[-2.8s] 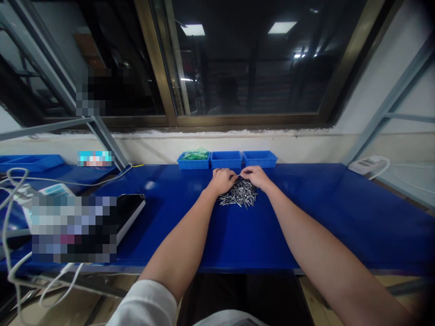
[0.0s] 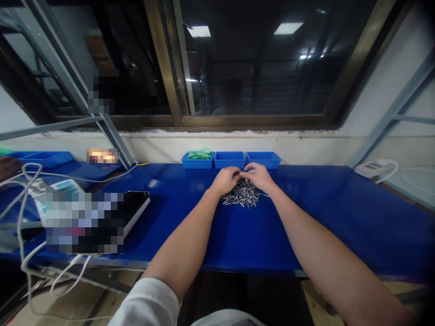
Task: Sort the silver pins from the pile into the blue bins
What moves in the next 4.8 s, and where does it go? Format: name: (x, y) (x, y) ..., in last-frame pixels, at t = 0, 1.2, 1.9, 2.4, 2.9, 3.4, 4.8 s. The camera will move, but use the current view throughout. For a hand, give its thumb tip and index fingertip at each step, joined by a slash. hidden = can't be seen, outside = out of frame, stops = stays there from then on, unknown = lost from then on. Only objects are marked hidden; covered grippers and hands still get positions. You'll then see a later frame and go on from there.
silver pin: hidden hidden hidden (253, 182) (254, 176) (241, 173) (257, 166)
left hand: (242, 175)/(243, 175) (232, 174)/(224, 168) (235, 177)/(227, 175) (235, 178)/(228, 176) (235, 176)/(228, 173) (240, 174)/(242, 175) (223, 173)/(218, 174)
right hand: (240, 173)/(245, 172) (256, 167)/(259, 162) (257, 180)/(255, 176) (257, 185)/(252, 184) (259, 179)/(255, 180) (244, 174)/(241, 173) (273, 152)/(261, 162)

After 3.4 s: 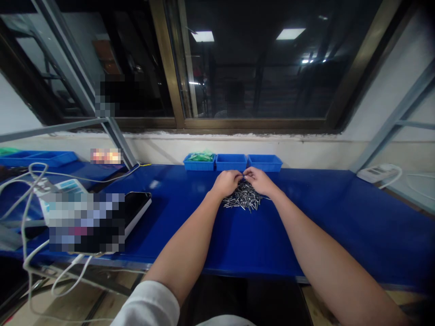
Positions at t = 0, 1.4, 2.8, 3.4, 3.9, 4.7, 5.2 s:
silver pin: (243, 176) (259, 169) hidden hidden hidden hidden hidden
silver pin: hidden hidden (245, 177) (241, 174) (255, 163) hidden hidden
left hand: (242, 177)/(244, 177) (224, 175)/(219, 176) (236, 176)/(234, 172) (240, 176)/(241, 178) (232, 170)/(231, 167) (236, 179)/(227, 177) (242, 178)/(241, 175)
right hand: (246, 177)/(243, 175) (275, 156)/(263, 165) (249, 176)/(246, 178) (241, 175)/(242, 174) (256, 166)/(256, 162) (246, 182)/(245, 183) (246, 173)/(245, 180)

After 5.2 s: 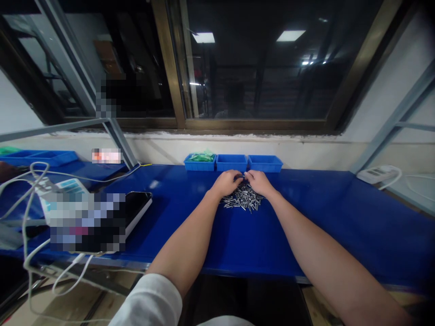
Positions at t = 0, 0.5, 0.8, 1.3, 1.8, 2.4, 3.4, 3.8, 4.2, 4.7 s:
silver pin: hidden hidden hidden hidden (250, 183) (242, 176) hidden hidden hidden hidden
left hand: (242, 178)/(242, 175) (243, 175)/(240, 171) (226, 168)/(226, 167) (232, 178)/(225, 175) (233, 179)/(231, 178) (241, 178)/(243, 178) (229, 173)/(228, 168) (228, 176)/(224, 174) (228, 176)/(226, 175) (230, 176)/(226, 178)
right hand: (246, 173)/(245, 180) (249, 169)/(249, 174) (258, 165)/(257, 161) (256, 178)/(253, 178) (250, 183)/(251, 184) (244, 176)/(244, 179) (259, 168)/(261, 159) (253, 182)/(254, 183) (258, 184)/(260, 184) (262, 189)/(265, 190)

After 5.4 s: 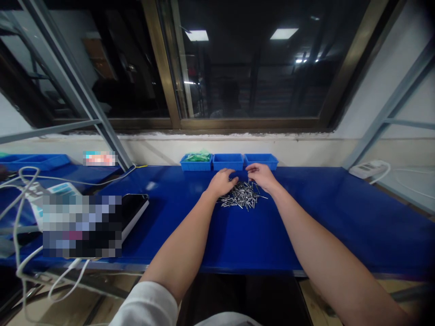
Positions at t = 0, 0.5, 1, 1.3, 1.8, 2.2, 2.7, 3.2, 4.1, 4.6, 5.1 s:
pile of silver pins: (240, 195) (240, 195) (240, 195) (240, 195) (240, 195) (240, 195) (240, 195) (240, 195) (237, 194) (235, 191) (236, 184)
silver pin: hidden hidden hidden hidden (254, 185) (251, 177) (241, 176) hidden hidden hidden hidden
left hand: (237, 179)/(236, 172) (242, 177)/(241, 181) (239, 175)/(237, 173) (227, 171)/(226, 170) (228, 178)/(220, 174) (233, 177)/(230, 171) (240, 179)/(240, 179) (218, 172)/(219, 166) (234, 201)/(230, 178) (227, 214)/(223, 177) (242, 198)/(238, 176)
right hand: (248, 176)/(246, 171) (243, 172)/(245, 169) (249, 169)/(249, 174) (267, 158)/(262, 158) (257, 184)/(256, 183) (253, 180)/(251, 180) (244, 174)/(244, 175) (247, 166)/(242, 159) (236, 182)/(239, 175) (243, 203)/(246, 177) (234, 185)/(232, 180)

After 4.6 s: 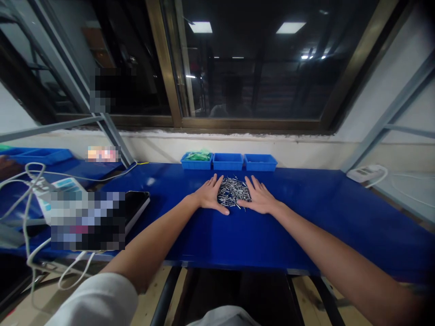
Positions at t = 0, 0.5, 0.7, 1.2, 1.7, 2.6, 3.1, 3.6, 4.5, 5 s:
pile of silver pins: (234, 192) (235, 184) (236, 183) (235, 185) (237, 183) (241, 189) stops
left hand: (225, 213)/(223, 176) (240, 197)/(238, 176) (242, 197)/(238, 177) (241, 196)/(238, 170) (243, 191)/(238, 165) (235, 173)/(237, 173) (235, 173)/(235, 174) (234, 172)/(235, 173) (238, 177)/(233, 167) (241, 186)/(235, 173)
right hand: (241, 202)/(245, 177) (233, 185)/(232, 179) (233, 183)/(232, 182) (236, 176)/(231, 175) (239, 170)/(238, 179) (239, 173)/(241, 172) (244, 172)/(243, 171) (246, 169)/(242, 171) (254, 164)/(256, 161) (244, 179)/(242, 180)

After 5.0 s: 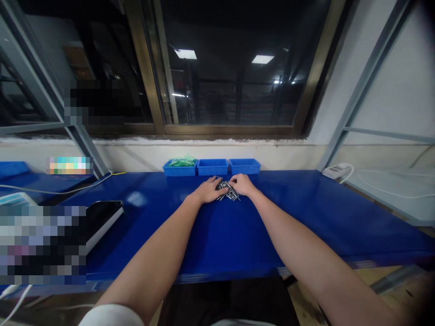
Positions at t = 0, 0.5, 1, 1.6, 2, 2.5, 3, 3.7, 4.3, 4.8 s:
silver pin: hidden hidden hidden hidden hidden hidden (228, 184) (225, 177) (232, 169) hidden
left hand: (227, 190)/(221, 179) (226, 185)/(223, 177) (223, 179)/(224, 181) (216, 178)/(215, 176) (211, 180)/(212, 178) (223, 185)/(221, 179) (225, 187)/(223, 181) (224, 180)/(226, 181) (220, 177)/(219, 171) (218, 183)/(218, 179)
right hand: (230, 184)/(229, 185) (232, 180)/(231, 183) (228, 176)/(227, 175) (234, 169)/(237, 180) (231, 162)/(227, 162) (232, 177)/(231, 180) (229, 186)/(228, 187) (224, 177)/(227, 178) (241, 164)/(237, 168) (241, 168)/(243, 164)

